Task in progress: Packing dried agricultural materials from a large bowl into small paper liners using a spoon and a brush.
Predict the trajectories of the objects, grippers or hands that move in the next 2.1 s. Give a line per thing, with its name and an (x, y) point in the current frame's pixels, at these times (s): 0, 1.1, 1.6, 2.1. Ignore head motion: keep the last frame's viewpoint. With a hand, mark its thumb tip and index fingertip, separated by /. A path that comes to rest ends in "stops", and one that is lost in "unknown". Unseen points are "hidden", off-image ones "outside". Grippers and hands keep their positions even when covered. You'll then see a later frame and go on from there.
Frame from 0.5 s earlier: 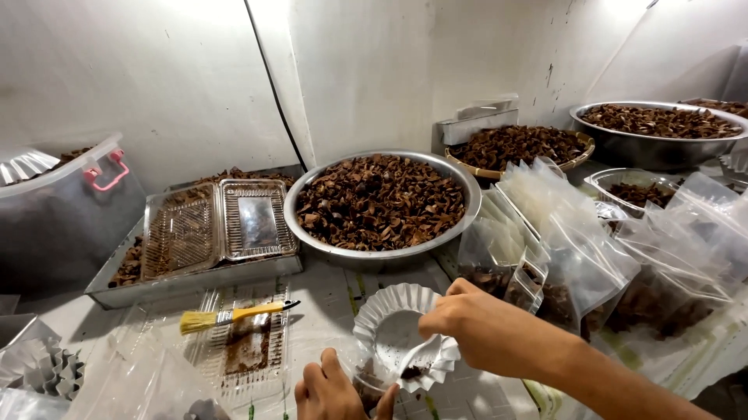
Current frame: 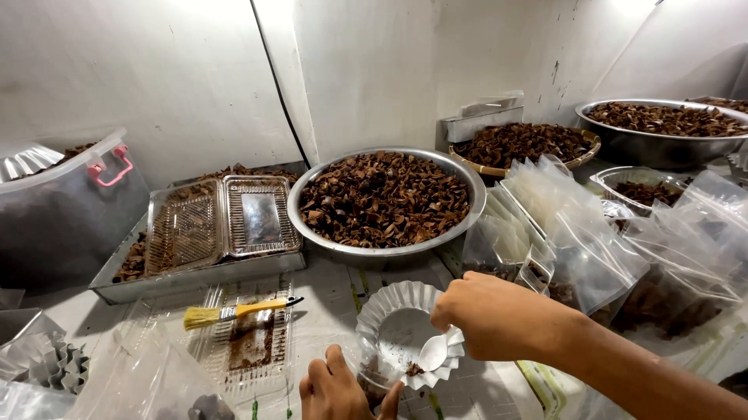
white plastic spoon: (435, 349) (418, 346) (420, 356) (424, 359)
right hand: (490, 322)/(479, 337) (486, 332)/(461, 364) (475, 342)/(435, 353) (478, 342)/(438, 356)

